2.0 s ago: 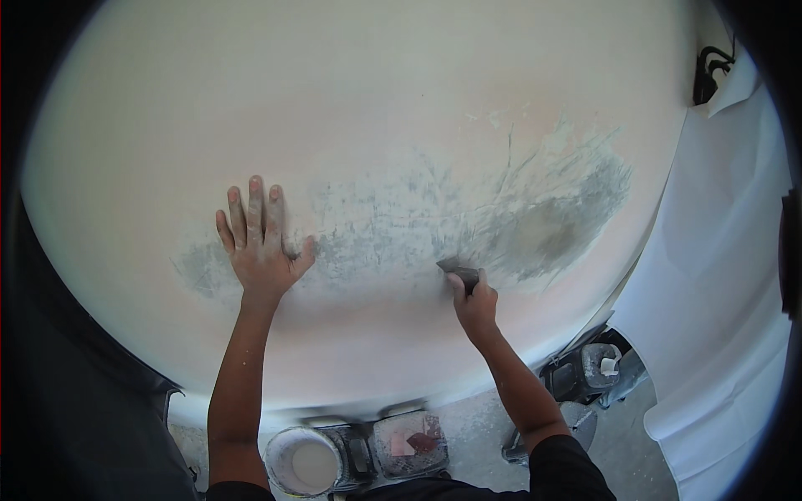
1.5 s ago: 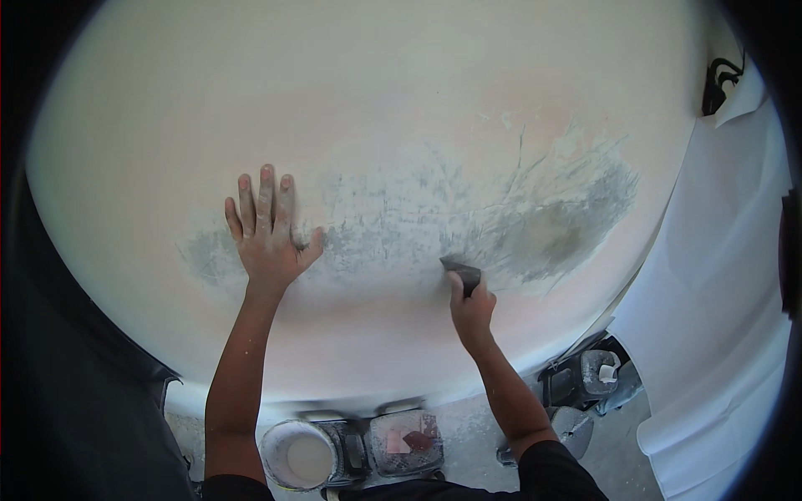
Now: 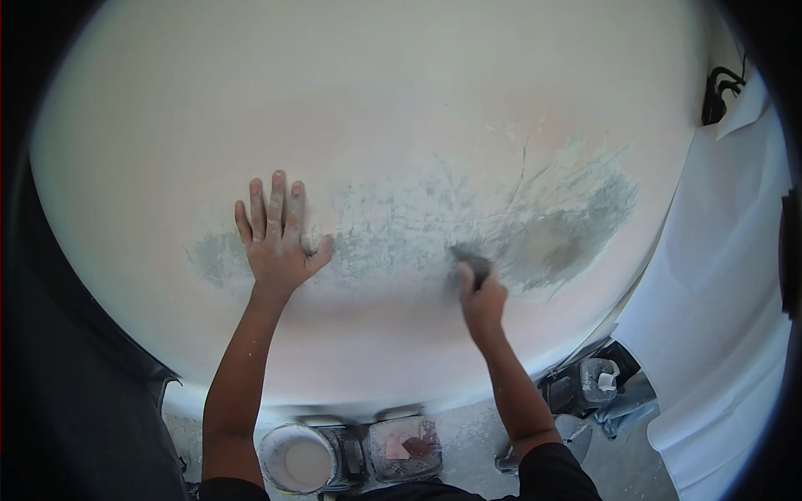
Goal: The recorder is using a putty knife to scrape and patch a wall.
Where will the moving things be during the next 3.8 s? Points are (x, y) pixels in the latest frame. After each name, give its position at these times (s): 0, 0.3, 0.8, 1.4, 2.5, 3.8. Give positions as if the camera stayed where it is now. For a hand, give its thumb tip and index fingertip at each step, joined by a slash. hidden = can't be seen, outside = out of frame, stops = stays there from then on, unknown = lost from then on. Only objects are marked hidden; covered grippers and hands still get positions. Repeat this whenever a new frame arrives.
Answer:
metal putty knife with orange handle: (476, 269) (495, 258) (530, 242) (529, 228) (534, 206) (541, 194)
right hand: (466, 262)/(476, 266) (479, 253)/(491, 255) (488, 246)/(500, 253) (515, 219)/(518, 229) (517, 200)/(526, 210) (523, 188)/(533, 194)

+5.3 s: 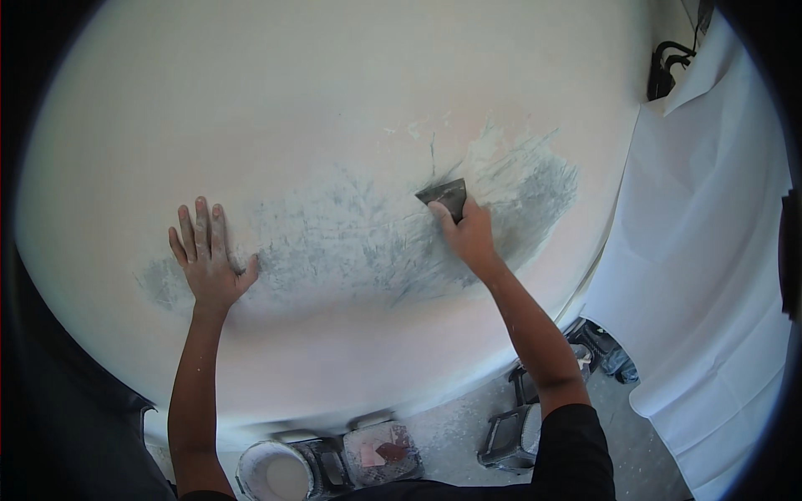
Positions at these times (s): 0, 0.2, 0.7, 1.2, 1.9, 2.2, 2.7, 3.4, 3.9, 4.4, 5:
metal putty knife with orange handle: (450, 203) (449, 201) (464, 192) (443, 217) (454, 218) (442, 224) (434, 217) (450, 212) (424, 233) (437, 270) (403, 447)
right hand: (431, 201)/(448, 194) (448, 193)/(465, 192) (463, 184)/(478, 185) (439, 213)/(456, 209) (445, 207)/(454, 230) (436, 214)/(442, 240) (428, 207)/(428, 238) (428, 209)/(428, 237) (424, 220)/(430, 249) (429, 267)/(437, 287) (401, 456)/(403, 465)

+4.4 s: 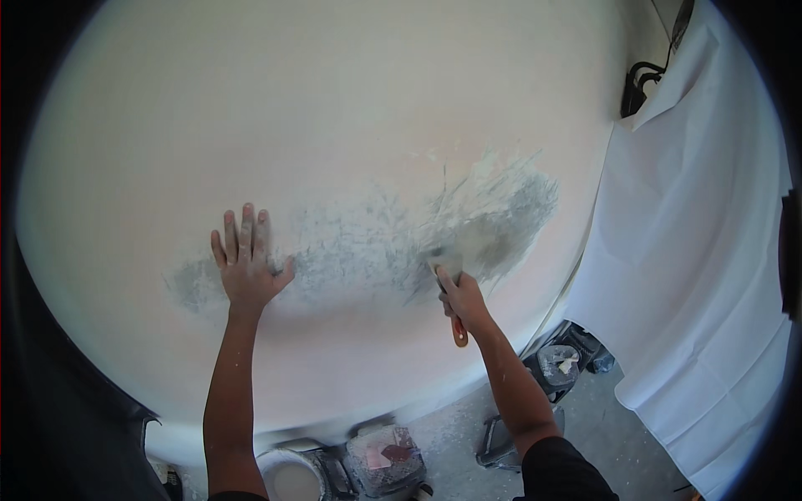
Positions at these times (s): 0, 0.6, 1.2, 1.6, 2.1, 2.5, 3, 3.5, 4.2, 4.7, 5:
metal putty knife with orange handle: (445, 272) (418, 438) (459, 289) (468, 237) (465, 235) (464, 234) (463, 236) (466, 228) (475, 222) (473, 226) (473, 232)
left hand: (283, 254)/(260, 212) (285, 251)/(265, 208) (339, 207)/(332, 167) (462, 146)/(468, 124) (453, 166)/(472, 140) (445, 185)/(468, 162) (437, 186)/(468, 165) (445, 187)/(469, 170) stops
right hand: (438, 269)/(444, 286) (417, 446)/(419, 454) (469, 314)/(464, 293) (472, 267)/(472, 239) (467, 269)/(468, 236) (461, 272)/(465, 231) (459, 273)/(463, 238) (457, 239)/(468, 218) (460, 235)/(470, 213) (457, 244)/(467, 220) (459, 245)/(467, 223)

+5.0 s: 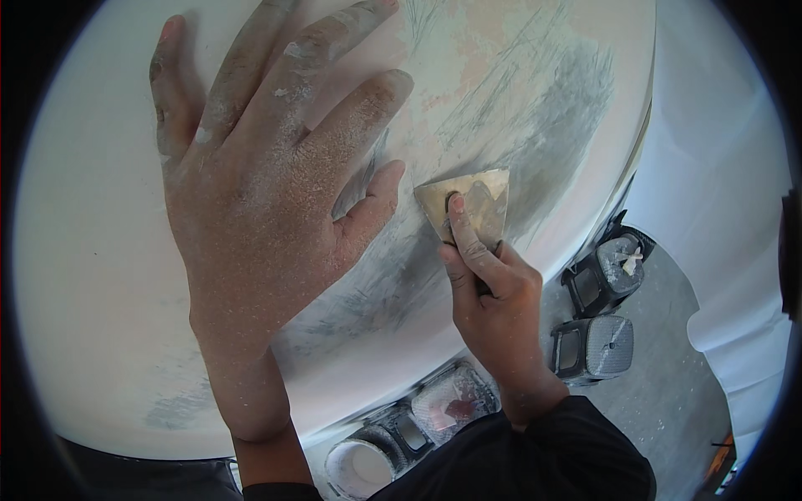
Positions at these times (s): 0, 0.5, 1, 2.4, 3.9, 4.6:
metal putty knife with orange handle: (466, 217) (463, 197) (460, 205) (459, 190) (456, 220) (450, 196)
right hand: (443, 254)/(448, 204) (434, 247)/(440, 189) (434, 248)/(436, 197) (434, 239)/(434, 182) (431, 255)/(430, 207) (425, 243)/(424, 187)

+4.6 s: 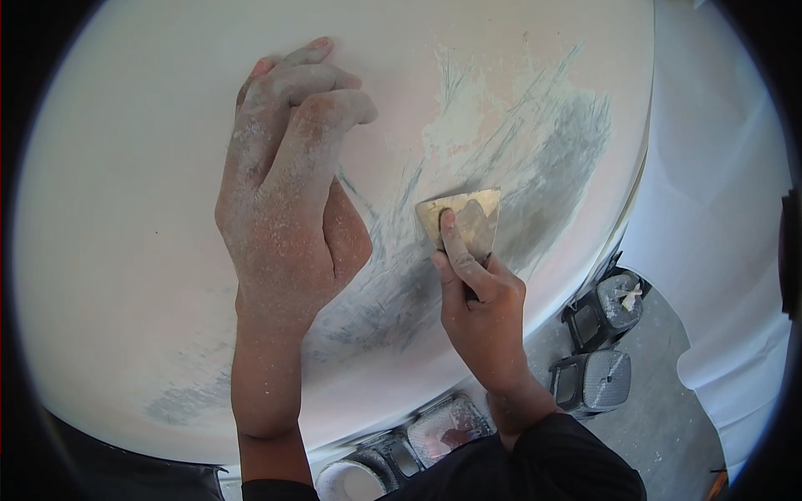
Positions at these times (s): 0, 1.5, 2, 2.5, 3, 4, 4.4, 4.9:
metal putty knife with orange handle: (461, 229) (463, 257) (466, 260) (467, 255) (464, 248) (466, 250) (464, 254) (471, 255)
left hand: (294, 129)/(359, 112) (318, 169)/(360, 121) (320, 167)/(360, 123) (304, 152)/(362, 118) (317, 169)/(358, 122) (300, 140)/(362, 118) (320, 166)/(358, 125) (320, 164)/(358, 119)
right hand: (438, 268)/(440, 220) (437, 280)/(439, 236) (445, 290)/(447, 247) (444, 290)/(447, 248) (440, 283)/(444, 239) (444, 281)/(446, 243) (438, 279)/(442, 236) (446, 275)/(451, 233)

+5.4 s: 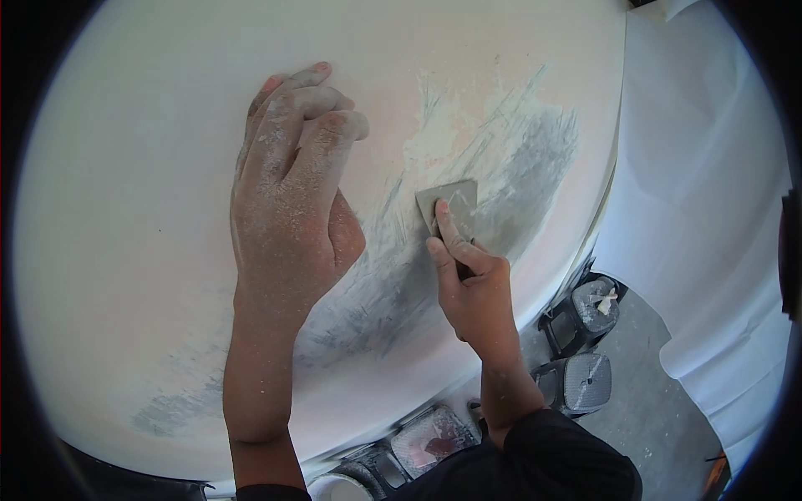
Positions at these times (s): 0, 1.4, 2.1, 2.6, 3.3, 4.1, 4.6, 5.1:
metal putty knife with orange handle: (451, 218) (439, 242) (439, 227) (440, 218) (443, 236) (437, 234) (446, 198) (443, 210)
left hand: (312, 170)/(349, 136) (306, 153)/(353, 129) (311, 161)/(352, 132) stops
right hand: (431, 252)/(436, 215) (417, 263)/(421, 225) (421, 262)/(427, 227) (423, 254)/(427, 216) (429, 256)/(435, 220) (423, 253)/(428, 219) (431, 232)/(437, 199) (427, 235)/(431, 201)

